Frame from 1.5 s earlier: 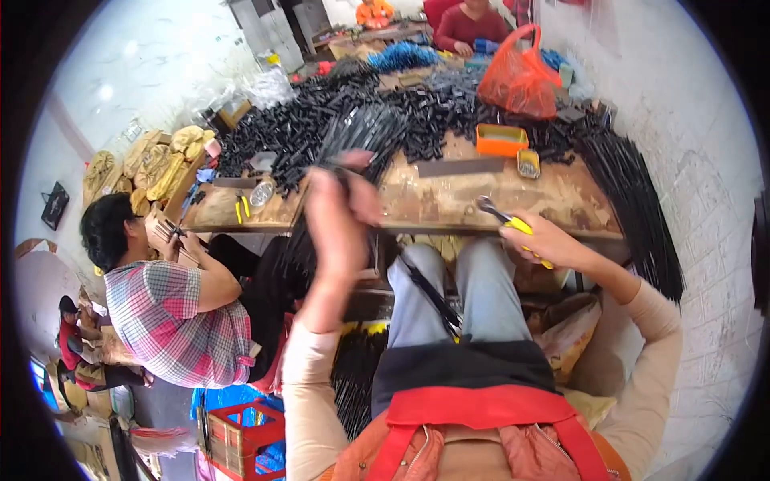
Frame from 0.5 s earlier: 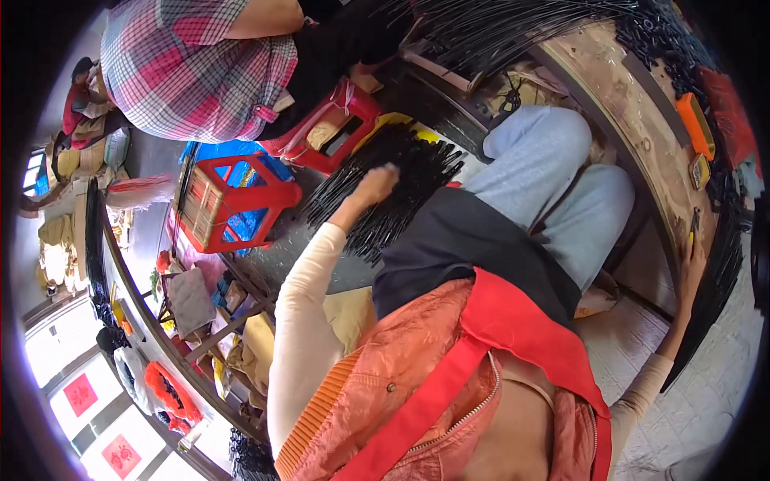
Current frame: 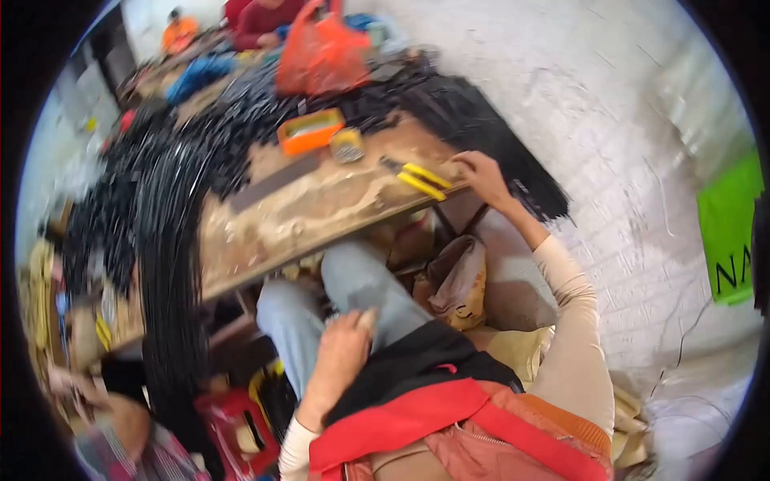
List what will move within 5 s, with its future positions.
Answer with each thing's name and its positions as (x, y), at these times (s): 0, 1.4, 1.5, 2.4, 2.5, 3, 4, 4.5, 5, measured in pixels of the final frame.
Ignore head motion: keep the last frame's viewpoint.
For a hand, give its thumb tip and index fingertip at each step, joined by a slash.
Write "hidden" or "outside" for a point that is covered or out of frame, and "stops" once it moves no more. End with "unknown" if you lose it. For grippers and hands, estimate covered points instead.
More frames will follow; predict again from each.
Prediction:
bunch of black umbrella ribs: hidden (478, 129) (481, 124) (498, 88) (496, 93) (454, 86) (260, 259) (272, 263) (266, 237)
left hand: (375, 333)/(376, 311) (372, 342)/(373, 326) (370, 343)/(372, 327) (376, 340)/(374, 325) (376, 339)/(374, 325) (361, 242)/(369, 224) (238, 262)/(290, 244) (266, 266)/(293, 241) (270, 254)/(290, 229)
right hand: (464, 167)/(459, 160) (473, 126)/(476, 124) (475, 124)/(478, 124) (482, 102)/(491, 109) (482, 99)/(491, 107) (431, 33)/(429, 48) (240, 183)/(230, 222) (394, 92)/(381, 117) (369, 116)/(347, 97)

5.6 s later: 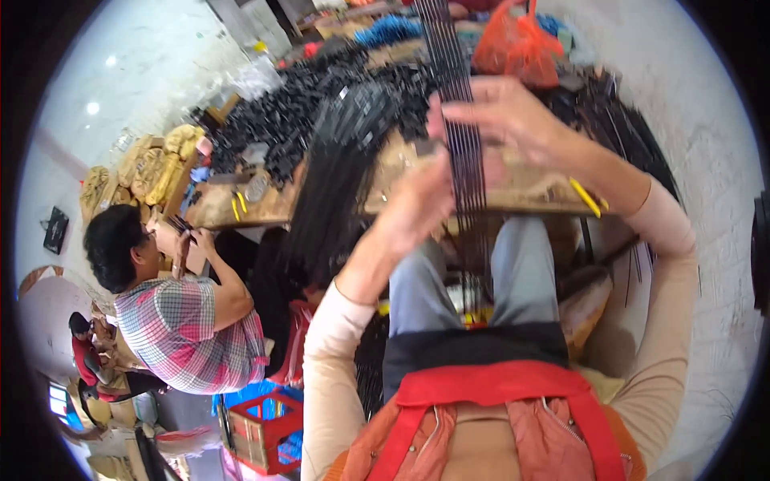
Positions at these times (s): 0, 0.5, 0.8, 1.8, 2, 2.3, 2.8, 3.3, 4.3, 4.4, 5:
bunch of black umbrella ribs: (464, 156) (461, 192) (461, 189) (465, 192) (465, 190) (463, 193) (464, 184) (465, 174) (470, 162) (469, 165) (463, 172)
thin metal wire: hidden hidden hidden hidden hidden hidden hidden hidden hidden (499, 112) (486, 138)
left hand: (445, 156)/(480, 155) (429, 128)/(443, 128) (446, 191)/(452, 180) (472, 173)/(478, 152) (471, 172)/(475, 148) (467, 170)/(473, 147) (468, 171)/(469, 152) (476, 188)/(483, 156) (479, 170)/(476, 143) (477, 169)/(476, 144) (471, 158)/(470, 141)
right hand: (458, 118)/(442, 117) (461, 206)/(453, 202) (456, 208)/(451, 200) (470, 266)/(453, 252) (462, 242)/(445, 224) (464, 242)/(445, 225) (480, 239)/(457, 227) (464, 169)/(463, 160) (505, 114)/(505, 113) (506, 114)/(505, 112) (513, 141)/(495, 125)

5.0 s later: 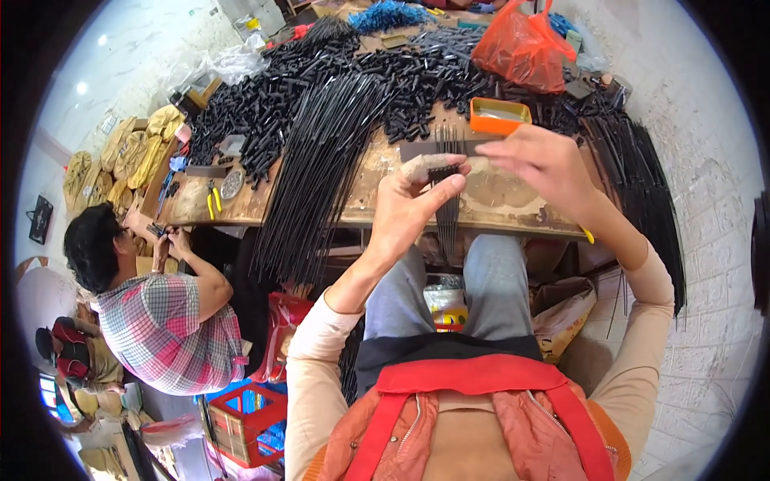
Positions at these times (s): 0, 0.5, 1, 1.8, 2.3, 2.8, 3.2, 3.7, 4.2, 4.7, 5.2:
thin metal wire: (476, 156) (482, 178) (469, 160) (454, 160) (451, 168) (459, 167) (446, 166) (444, 199) (435, 217) (450, 258) (451, 254)
thin metal wire: hidden hidden hidden hidden hidden hidden hidden hidden (490, 151) (469, 132) (462, 133)
left hand: (456, 182)/(458, 159) (448, 179)/(454, 164) (452, 182)/(456, 161) (445, 176)/(452, 162) (450, 183)/(455, 165) (450, 179)/(457, 164) (447, 176)/(454, 161) (454, 236)/(464, 192) (453, 239)/(468, 189) (434, 222)/(467, 192) unknown
right hand: (507, 162)/(489, 143) (503, 183)/(501, 177) (500, 174)/(486, 159) (497, 183)/(465, 156) (484, 189)/(462, 164) (512, 178)/(488, 157) (482, 173)/(471, 156) (514, 190)/(513, 180) (505, 160)/(502, 150) (483, 143)/(480, 135) (480, 149)/(468, 134)

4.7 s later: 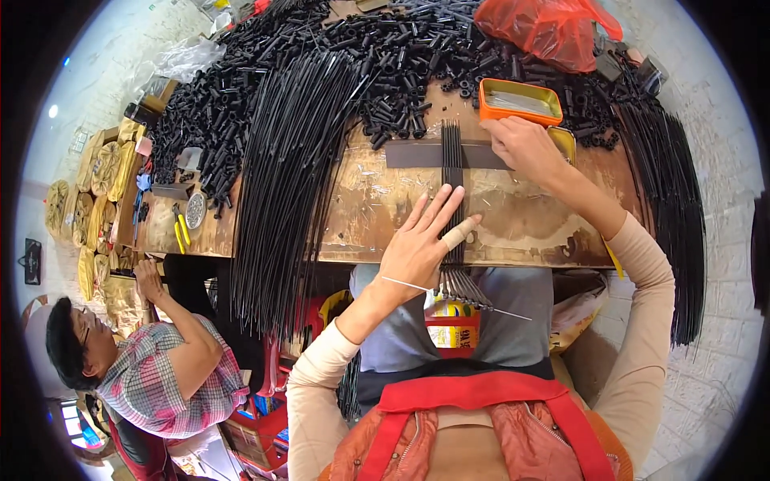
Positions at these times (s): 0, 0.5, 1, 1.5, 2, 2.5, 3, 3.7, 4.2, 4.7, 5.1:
bunch of black umbrella ribs: (452, 213) (452, 212) (451, 211) (452, 211) (452, 210) (452, 209) (450, 270) (450, 283) (450, 283) (450, 284) (452, 246)
thin metal wire: (456, 298) (457, 294) (459, 290) (460, 291) (460, 291) (464, 293) (432, 401) (427, 426) (428, 426) (435, 417) (485, 291)
thin metal wire: (479, 125) (470, 127) (466, 128) (462, 126) (452, 126) (451, 127) (450, 145) (447, 145) (446, 143) (445, 145) hidden
thin metal wire: hidden hidden hidden hidden hidden hidden (507, 98) (466, 140) (451, 144) (448, 146) hidden
right hand: (497, 139)/(494, 129) (493, 149)/(478, 129) (493, 146)/(479, 129) (487, 135)/(480, 130) (479, 136)/(469, 127) (498, 107)/(491, 102) (519, 103)/(512, 96) (495, 147)/(476, 137) (474, 139)/(464, 133) (472, 138)/(462, 127) (449, 311)/(429, 289)

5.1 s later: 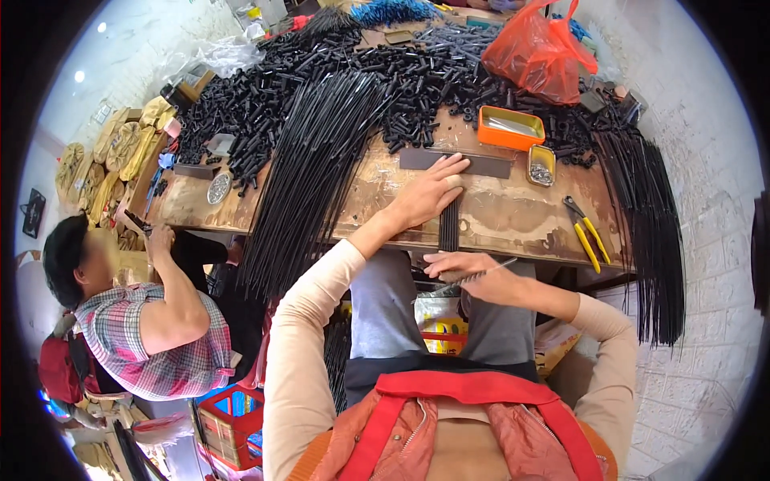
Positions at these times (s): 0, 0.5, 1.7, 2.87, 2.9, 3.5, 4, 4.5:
bunch of black umbrella ribs: (449, 234) (505, 251) (457, 275) (457, 263) (457, 263) (449, 266) (447, 378) (439, 389)
thin metal wire: hidden hidden hidden (449, 253) (448, 252) (442, 255) (435, 274) (428, 294)
thin metal wire: hidden hidden hidden (446, 259) (446, 258) (447, 263) (436, 282) (423, 303)
black plastic umbrella runner: hidden hidden hidden (411, 95) (411, 99) (399, 130) (395, 295) (357, 297)
left hand: (457, 191)/(468, 173) (495, 327)/(496, 330) (451, 350)/(446, 329) (416, 95)/(412, 95) (409, 104)/(409, 100) (416, 147)/(408, 137) (445, 303)/(448, 291) (373, 277)/(381, 272)
right hand: (444, 288)/(427, 268) (520, 181)/(486, 186) (453, 286)/(443, 299) (447, 277)/(447, 266) (448, 277)/(448, 264) (455, 272)/(441, 264) (438, 334)/(431, 324) (425, 340)/(422, 337)

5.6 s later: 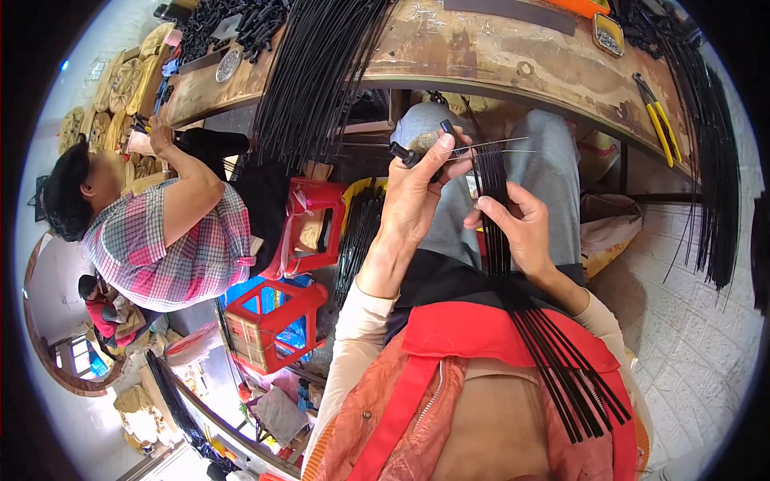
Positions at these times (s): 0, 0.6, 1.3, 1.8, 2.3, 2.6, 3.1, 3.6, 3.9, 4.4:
black plastic umbrella runner: (404, 154) (403, 150) (403, 153) (403, 151) (404, 155) (403, 159) (403, 168) (408, 165) (417, 169) (412, 139)
small black plastic cap: (450, 131) (450, 130) (449, 129) (448, 131) (453, 135) (453, 138) (454, 139) (455, 143) (458, 146) (464, 141)
left hand: (445, 140)/(454, 131) (448, 141)/(445, 120) (444, 140)/(437, 113) (448, 143)/(447, 128) (447, 146)/(448, 131) (447, 153)/(447, 138) (453, 164)/(449, 140) (450, 166)/(453, 148) (450, 166)/(470, 158) (429, 111)/(450, 91)

